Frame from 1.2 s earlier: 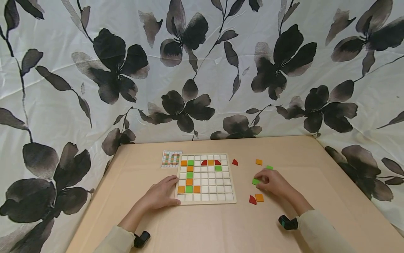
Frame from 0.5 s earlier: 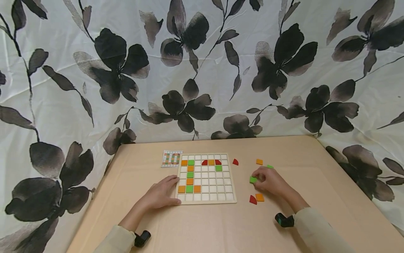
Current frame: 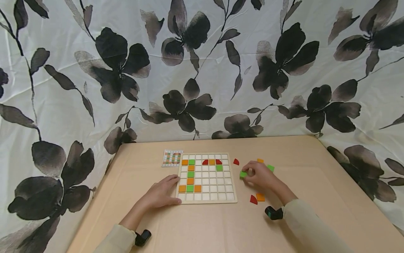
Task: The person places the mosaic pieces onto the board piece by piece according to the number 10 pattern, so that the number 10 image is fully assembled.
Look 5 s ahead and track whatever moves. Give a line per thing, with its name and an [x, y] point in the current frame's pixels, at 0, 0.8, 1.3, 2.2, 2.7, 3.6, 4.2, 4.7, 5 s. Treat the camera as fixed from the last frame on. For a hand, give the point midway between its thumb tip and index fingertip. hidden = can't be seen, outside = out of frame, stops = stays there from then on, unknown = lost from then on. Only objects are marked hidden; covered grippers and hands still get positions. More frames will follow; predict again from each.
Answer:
green square tile: [243, 174] [221, 169] [212, 169] [205, 168] stops
right hand: [242, 177] [220, 171] [210, 171] [204, 169] [212, 167] [249, 172] [268, 180] [276, 187] [276, 189]

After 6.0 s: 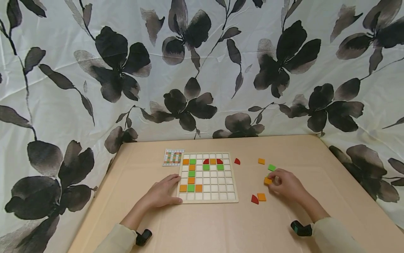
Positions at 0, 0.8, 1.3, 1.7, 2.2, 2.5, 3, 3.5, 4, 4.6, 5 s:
orange square tile: [268, 181] [237, 172] [225, 174] [221, 174] stops
right hand: [269, 184] [238, 175] [224, 176] [220, 175] [220, 176] [222, 174] [236, 172] [245, 168] [253, 166] [260, 162] [261, 162]

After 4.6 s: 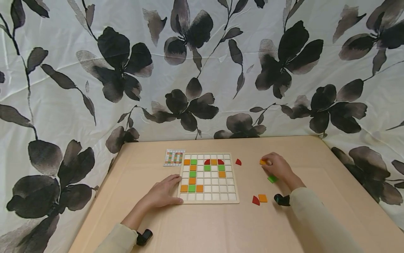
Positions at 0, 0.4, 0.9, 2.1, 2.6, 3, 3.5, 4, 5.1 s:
orange square tile: [263, 162] [263, 163] [263, 163] [249, 164] [240, 166] [232, 168] [223, 171] [215, 173] [206, 176]
right hand: [261, 164] [262, 164] [263, 165] [247, 166] [238, 168] [230, 170] [221, 173] [213, 175] [205, 178]

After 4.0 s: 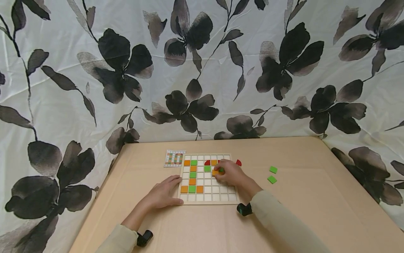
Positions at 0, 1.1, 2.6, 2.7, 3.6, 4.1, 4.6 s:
orange square tile: [215, 173] [207, 176] stops
right hand: [213, 175] [206, 178] [247, 173] [249, 173] [268, 181] stops

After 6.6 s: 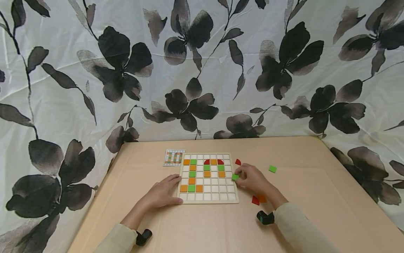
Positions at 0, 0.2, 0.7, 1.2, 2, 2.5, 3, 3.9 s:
green square tile: [235, 177] [232, 178] [224, 181] stops
right hand: [234, 180] [231, 181] [222, 183] [221, 184] [235, 178] [248, 178] [259, 177] [273, 171]

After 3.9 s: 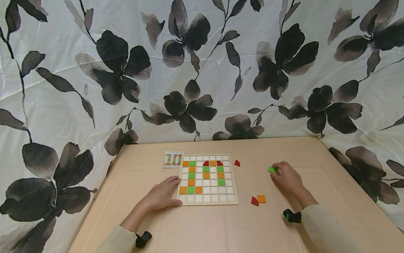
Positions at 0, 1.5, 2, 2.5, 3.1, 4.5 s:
green square tile: [271, 170] [254, 168] [242, 170] [232, 170] [220, 175] [206, 182]
right hand: [272, 172] [255, 170] [241, 172] [231, 173] [219, 177] [205, 183]

